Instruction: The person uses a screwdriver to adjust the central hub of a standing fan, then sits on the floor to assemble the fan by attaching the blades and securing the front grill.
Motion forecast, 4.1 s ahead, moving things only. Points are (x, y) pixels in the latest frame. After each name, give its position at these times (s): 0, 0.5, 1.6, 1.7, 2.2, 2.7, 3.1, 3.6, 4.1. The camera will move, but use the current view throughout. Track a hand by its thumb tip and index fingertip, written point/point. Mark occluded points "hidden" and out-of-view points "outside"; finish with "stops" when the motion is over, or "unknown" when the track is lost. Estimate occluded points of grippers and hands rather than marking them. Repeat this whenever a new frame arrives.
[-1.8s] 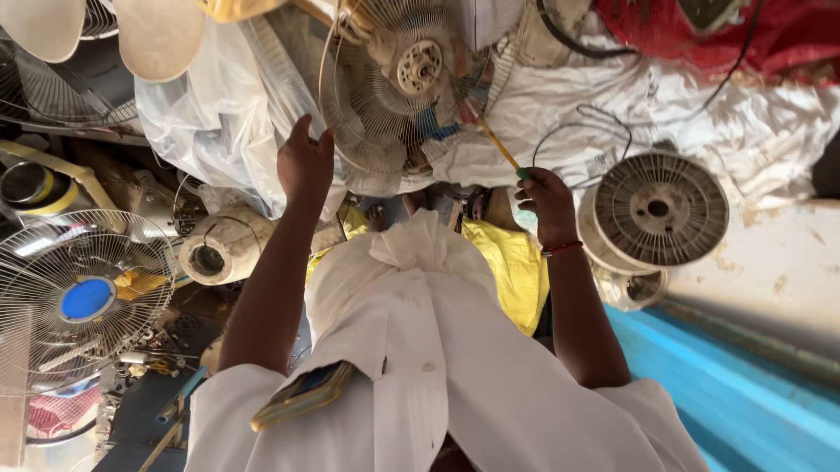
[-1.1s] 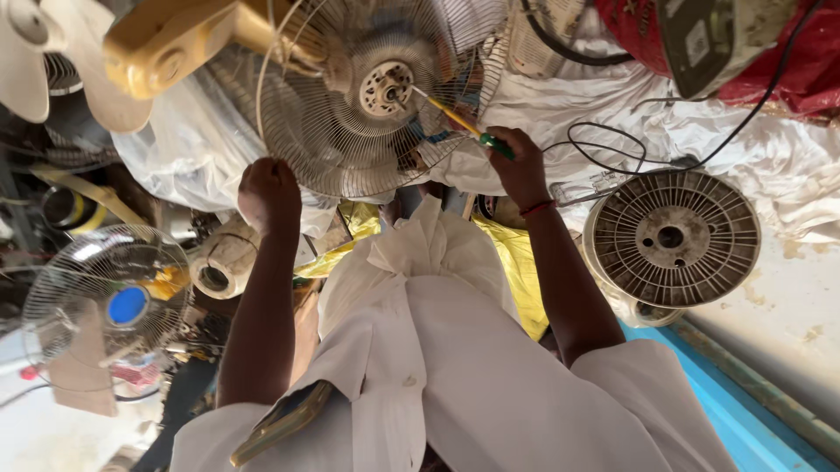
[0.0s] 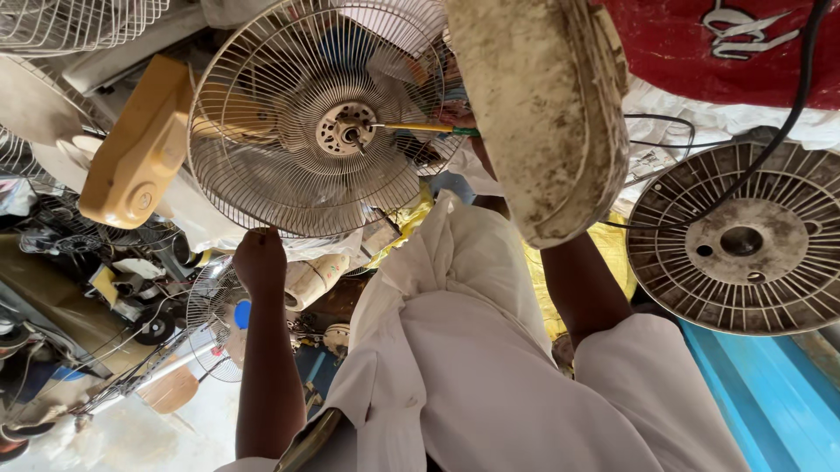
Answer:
yellow screwdriver with green handle: (427, 127) (433, 118) (384, 119) (369, 113) (377, 126) (393, 152) (399, 151) (451, 130) outside
fan with wire grill and tan base: (335, 123) (341, 115) (331, 105) stops
small plastic lock nut: hidden hidden (423, 346) (431, 348) (442, 345) (445, 347) (422, 344) hidden hidden
left hand: (273, 224)/(270, 233) (280, 212)/(279, 221) (405, 329)/(414, 329) (412, 332)/(420, 331) (423, 332)/(430, 329) (425, 334)/(432, 332) (401, 331)/(409, 328) (264, 291)/(272, 277) (186, 143)/(115, 133)
right hand: (475, 142)/(463, 124) (471, 132)/(464, 111) (404, 137)/(405, 110) (387, 131)/(385, 106) (391, 136)/(382, 118) (403, 164)/(400, 142) (416, 173)/(426, 160) (425, 151)/(439, 141) outside

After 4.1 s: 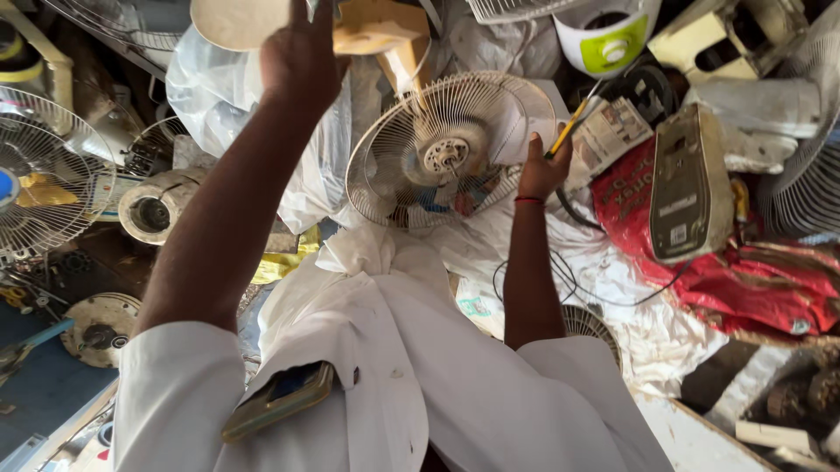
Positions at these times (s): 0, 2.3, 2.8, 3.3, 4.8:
yellow screwdriver with green handle: (564, 132) hidden hidden (483, 100) (426, 72)
fan with wire grill and tan base: (446, 149) (423, 83) (420, 89) (421, 87) (422, 67)
left hand: (350, 64)/(325, 3) (302, 132)/(289, 126) (279, 127)/(276, 145) (287, 116)/(277, 133) (298, 94)/(292, 108)

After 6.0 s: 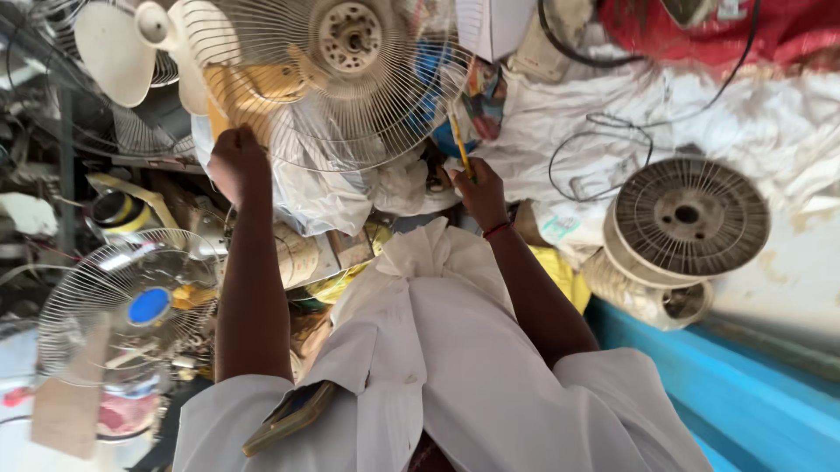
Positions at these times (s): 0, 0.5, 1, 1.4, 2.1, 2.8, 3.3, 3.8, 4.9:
yellow screwdriver with green handle: (462, 152) (435, 153) (399, 141) (368, 150) (342, 191) (346, 127) (285, 174) (288, 175) (294, 169)
fan with wire grill and tan base: (349, 46) (293, 52) (276, 56) (308, 57) (380, 46) (380, 38) stops
small plastic lock nut: hidden (209, 182) (198, 193) (225, 195) (303, 128) (394, 48) (391, 56) (397, 52) (398, 42)
left hand: (245, 126)/(250, 140) (191, 142)/(200, 149) (176, 150)/(190, 159) (206, 150)/(210, 173) (323, 154)/(337, 158) (342, 135)/(327, 141) (329, 144)/(322, 142) (332, 140)/(326, 138) (336, 134)/(332, 129)
right hand: (453, 170)/(458, 162) (453, 181)/(449, 167) (419, 163)/(417, 157) (395, 167)/(385, 157) (387, 134)/(386, 130) (366, 52)/(382, 18) (369, 55)/(376, 23) (373, 30)/(384, 45) (367, 44)/(386, 19)

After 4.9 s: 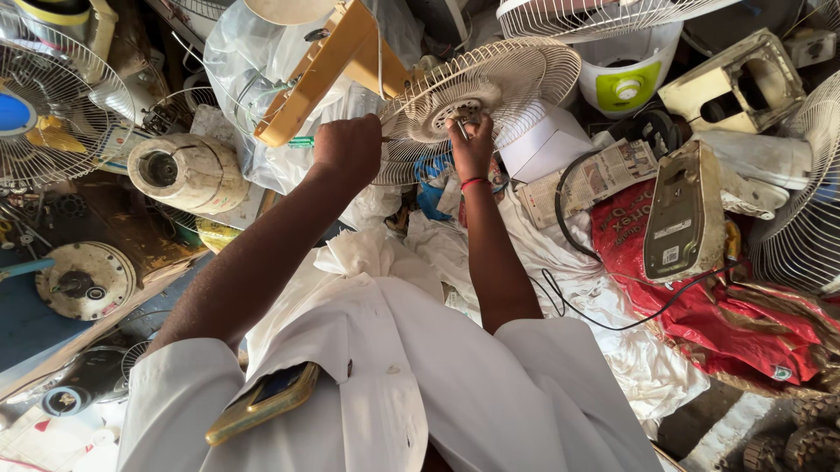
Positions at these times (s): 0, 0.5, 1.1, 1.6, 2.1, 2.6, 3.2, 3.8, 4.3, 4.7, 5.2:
right hand: (446, 106)/(470, 99) (449, 101)/(470, 97) (457, 95)/(474, 99) (448, 101)/(469, 98) (438, 116)/(469, 99) (437, 116)/(461, 101) (459, 100)/(456, 113) (459, 90)/(447, 104) (452, 90)/(449, 100) (444, 94)/(458, 96) (436, 116)/(459, 96)

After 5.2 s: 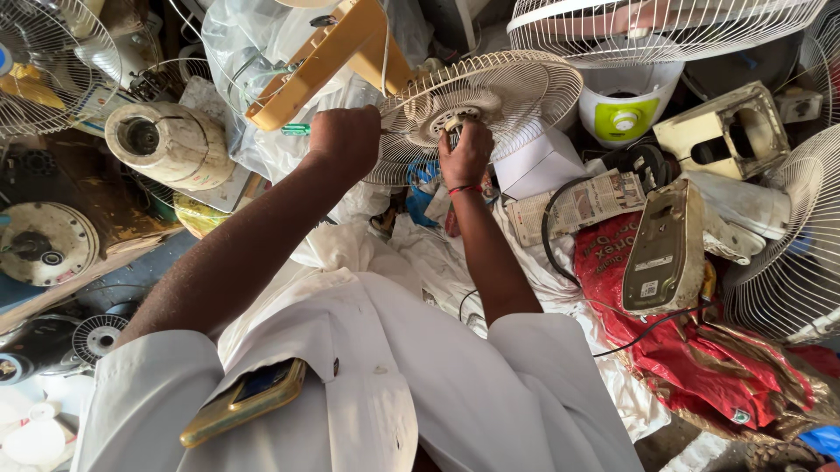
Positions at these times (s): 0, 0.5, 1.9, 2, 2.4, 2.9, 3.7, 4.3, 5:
right hand: (437, 122)/(463, 105) (444, 120)/(477, 110) (446, 127)/(471, 111) (456, 119)/(470, 118) (455, 101)/(459, 113) (443, 124)/(463, 105) (455, 102)/(448, 110) (442, 122)/(474, 101) (444, 111)/(469, 104)

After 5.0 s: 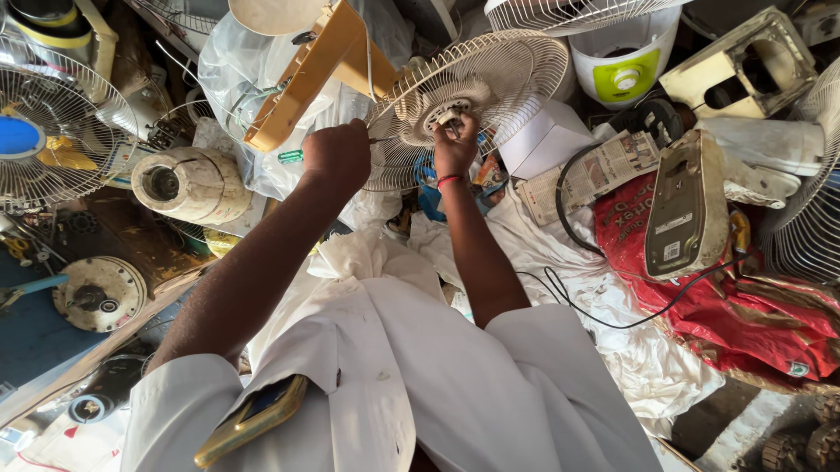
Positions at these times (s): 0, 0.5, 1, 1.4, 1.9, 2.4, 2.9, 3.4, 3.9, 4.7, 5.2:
right hand: (433, 105)/(458, 93) (439, 107)/(461, 103) (438, 97)/(455, 98) (436, 119)/(455, 92) (437, 99)/(444, 108) (435, 116)/(459, 93) (438, 96)/(438, 105) (431, 115)/(464, 92) (437, 96)/(449, 100) (436, 97)/(436, 107) (430, 116)/(464, 96)

